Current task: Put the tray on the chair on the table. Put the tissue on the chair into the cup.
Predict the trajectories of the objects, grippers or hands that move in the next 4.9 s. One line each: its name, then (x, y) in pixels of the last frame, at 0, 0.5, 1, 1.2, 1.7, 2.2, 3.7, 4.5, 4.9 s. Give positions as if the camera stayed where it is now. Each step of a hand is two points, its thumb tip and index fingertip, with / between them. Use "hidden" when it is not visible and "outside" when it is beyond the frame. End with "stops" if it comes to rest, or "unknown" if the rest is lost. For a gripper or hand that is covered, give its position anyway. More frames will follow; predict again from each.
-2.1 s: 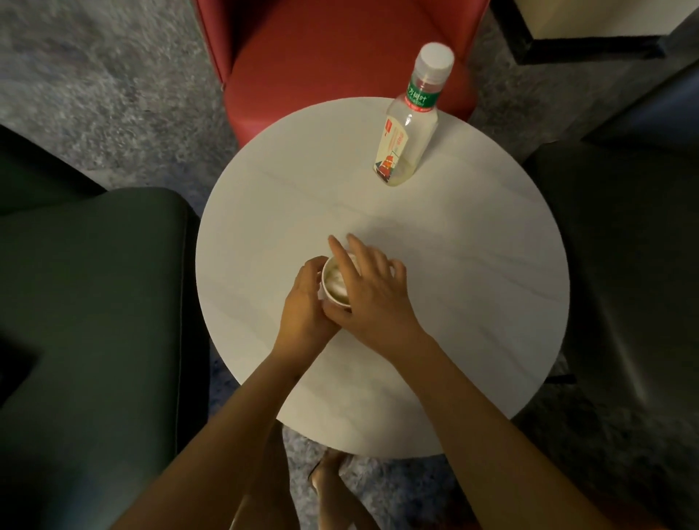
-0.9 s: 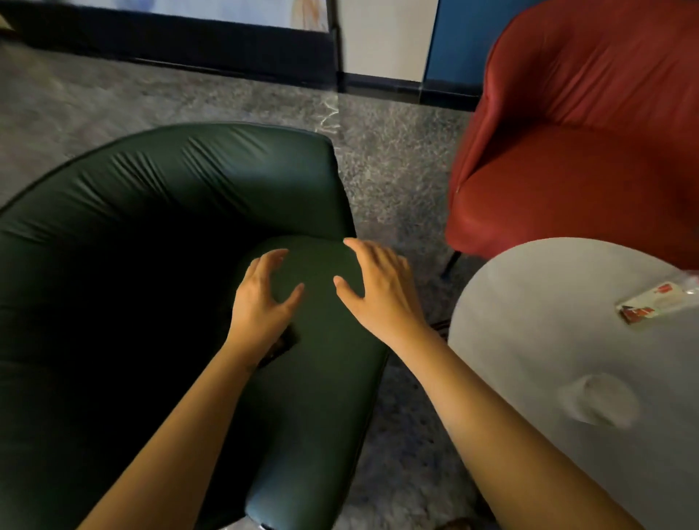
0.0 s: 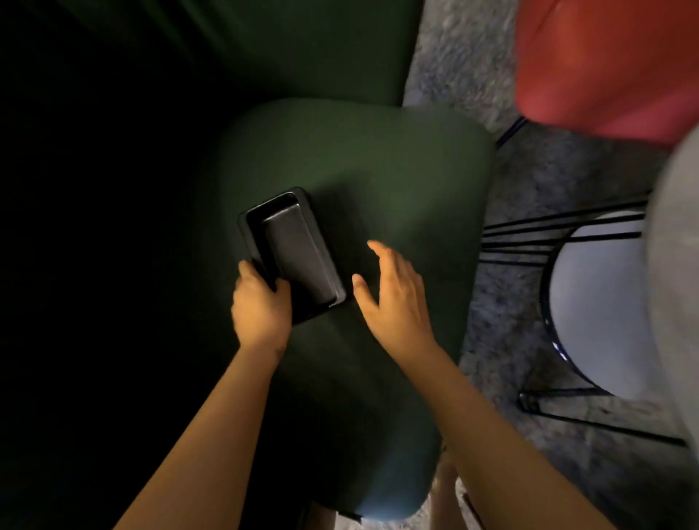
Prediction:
black plastic tray: (293, 255) outside outside outside outside outside stops
left hand: (274, 277)/(254, 270) outside outside outside outside outside outside outside outside
right hand: (355, 273)/(370, 237) outside unknown

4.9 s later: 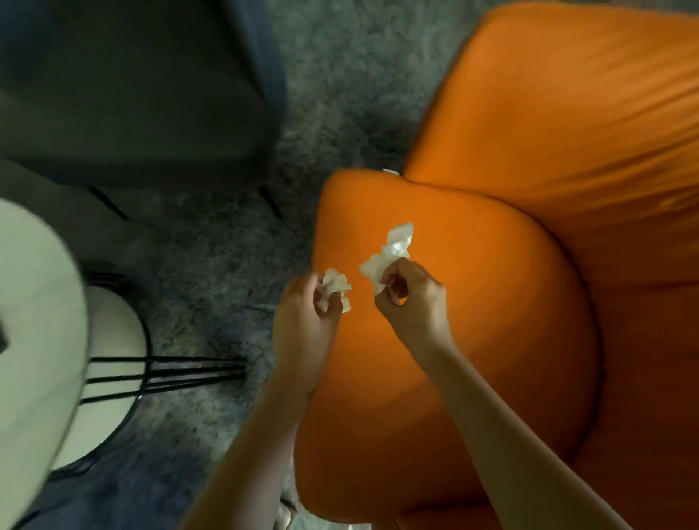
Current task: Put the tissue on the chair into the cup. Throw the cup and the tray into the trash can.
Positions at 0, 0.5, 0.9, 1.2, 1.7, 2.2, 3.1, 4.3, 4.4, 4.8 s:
black plastic tray: (2, 341) (2, 341) (2, 341) (2, 341) (2, 341) (2, 341) (2, 341) outside outside outside
crumpled white tissue: (333, 290) outside outside outside hidden hidden hidden hidden hidden hidden
crumpled white tissue: (387, 258) outside outside outside outside outside hidden hidden hidden hidden
left hand: (336, 292)/(327, 278) outside outside outside outside outside outside outside outside outside
right hand: (386, 294)/(384, 285) outside outside outside outside outside outside outside outside outside

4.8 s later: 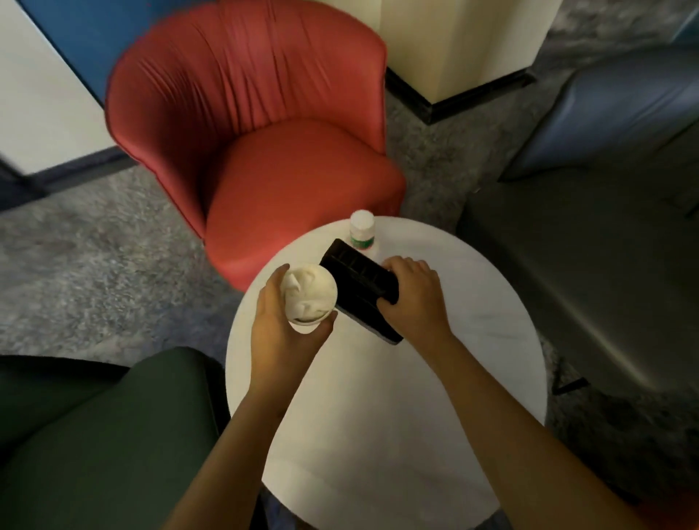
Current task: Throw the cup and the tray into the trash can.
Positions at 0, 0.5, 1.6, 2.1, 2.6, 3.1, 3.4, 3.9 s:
stack of white paper cups: (308, 297) (271, 239) (284, 233) (341, 220) outside hidden hidden hidden
black plastic tray: (363, 290) (328, 257) (345, 261) (396, 249) outside hidden hidden hidden
clear plastic bottle with white cap: (362, 236) hidden (388, 232) (450, 222) outside hidden hidden hidden
left hand: (338, 310)/(292, 265) (298, 259)/(260, 210) (307, 255)/(280, 207) (356, 251)/(336, 201) outside unknown
right hand: (381, 295)/(383, 273) (336, 249)/(339, 224) (360, 251)/(362, 231) (416, 239)/(423, 213) outside unknown

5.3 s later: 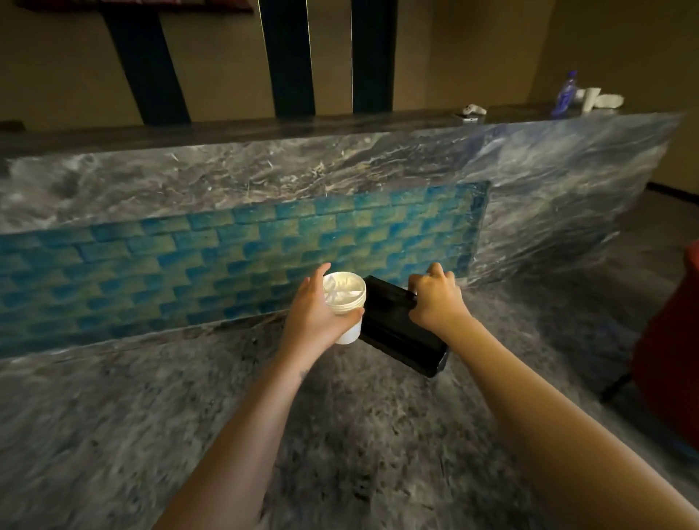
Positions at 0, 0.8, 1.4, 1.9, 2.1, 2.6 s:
stack of white paper cups: (345, 305) (337, 215) (333, 274) (336, 284) stops
black plastic tray: (402, 326) (362, 226) (346, 277) (345, 280) (344, 280) (340, 292)
left hand: (364, 305)/(330, 259) (344, 218)/(329, 207) (339, 275)/(329, 272) (342, 284)/(329, 282) (341, 283)/(328, 281) (343, 289)/(329, 286)
right hand: (413, 307)/(413, 291) (367, 220)/(367, 215) (350, 274)/(351, 270) (350, 276)/(350, 272) (348, 278)/(349, 273) (345, 293)/(349, 284)

